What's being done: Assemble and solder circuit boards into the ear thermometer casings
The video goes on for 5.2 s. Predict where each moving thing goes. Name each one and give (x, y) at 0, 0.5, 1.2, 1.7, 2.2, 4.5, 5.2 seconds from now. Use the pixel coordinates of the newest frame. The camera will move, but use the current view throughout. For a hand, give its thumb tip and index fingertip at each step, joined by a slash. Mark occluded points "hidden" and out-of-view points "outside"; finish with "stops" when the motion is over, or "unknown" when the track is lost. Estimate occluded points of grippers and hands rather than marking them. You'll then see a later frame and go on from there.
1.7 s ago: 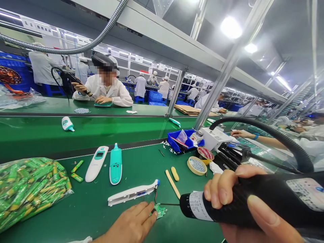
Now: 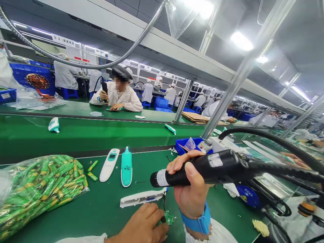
black electric screwdriver: (195, 171) (197, 172) (273, 210) (286, 221) (304, 235) (294, 232) (217, 211)
white thermometer casing half: (144, 197) (144, 197) (144, 197) (144, 197) (144, 197) (153, 193) (151, 201)
green circuit board with display: (166, 219) (166, 219) (159, 221) (159, 221) (165, 220) (159, 220) (165, 196)
left hand: (169, 231)/(168, 226) (171, 238)/(163, 237) (155, 187)/(156, 179) (156, 193)/(160, 193) (166, 230)/(168, 217) (158, 192)/(159, 193) (164, 177)/(163, 173)
right hand: (187, 162)/(192, 155) (190, 162)/(194, 155) outside/(299, 187) unknown

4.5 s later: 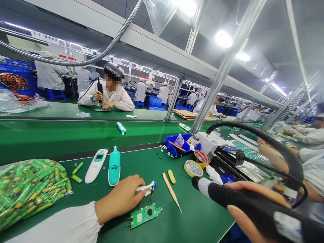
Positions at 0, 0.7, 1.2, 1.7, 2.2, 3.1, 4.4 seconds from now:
black electric screwdriver: (253, 208) (198, 199) (195, 200) stops
white thermometer casing half: (139, 190) (134, 197) (134, 195) (136, 204) (137, 204) (135, 209) (138, 209)
green circuit board with display: (145, 215) (151, 191) (151, 199) (153, 208) (155, 204) (151, 206) (149, 209)
left hand: (145, 189)/(146, 189) (149, 173)/(150, 170) (150, 178)/(154, 177) (154, 180)/(157, 186) (155, 200)/(161, 184) (155, 188)/(159, 185) (148, 204)/(162, 194)
right hand: (231, 204)/(235, 184) (195, 200)/(191, 189) (159, 195)/(156, 184) (158, 199)/(155, 188) (157, 193)/(156, 184) (154, 192)/(156, 185) (149, 192)/(156, 189)

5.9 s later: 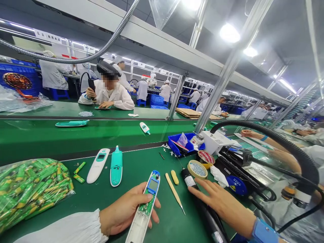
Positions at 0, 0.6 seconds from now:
black electric screwdriver: (204, 205) (273, 188)
white thermometer casing half: (144, 209) (145, 203)
left hand: (155, 193)/(157, 186) (154, 186)/(154, 189)
right hand: (213, 193)/(189, 187) (273, 193)/(282, 174)

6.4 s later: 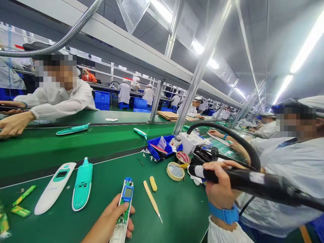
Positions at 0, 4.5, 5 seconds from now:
white thermometer casing half: (123, 213) (117, 228) (117, 229)
green circuit board with display: (126, 202) (125, 209) (126, 210)
left hand: (135, 197)/(133, 203) (127, 186)/(131, 209) (127, 187)/(132, 214)

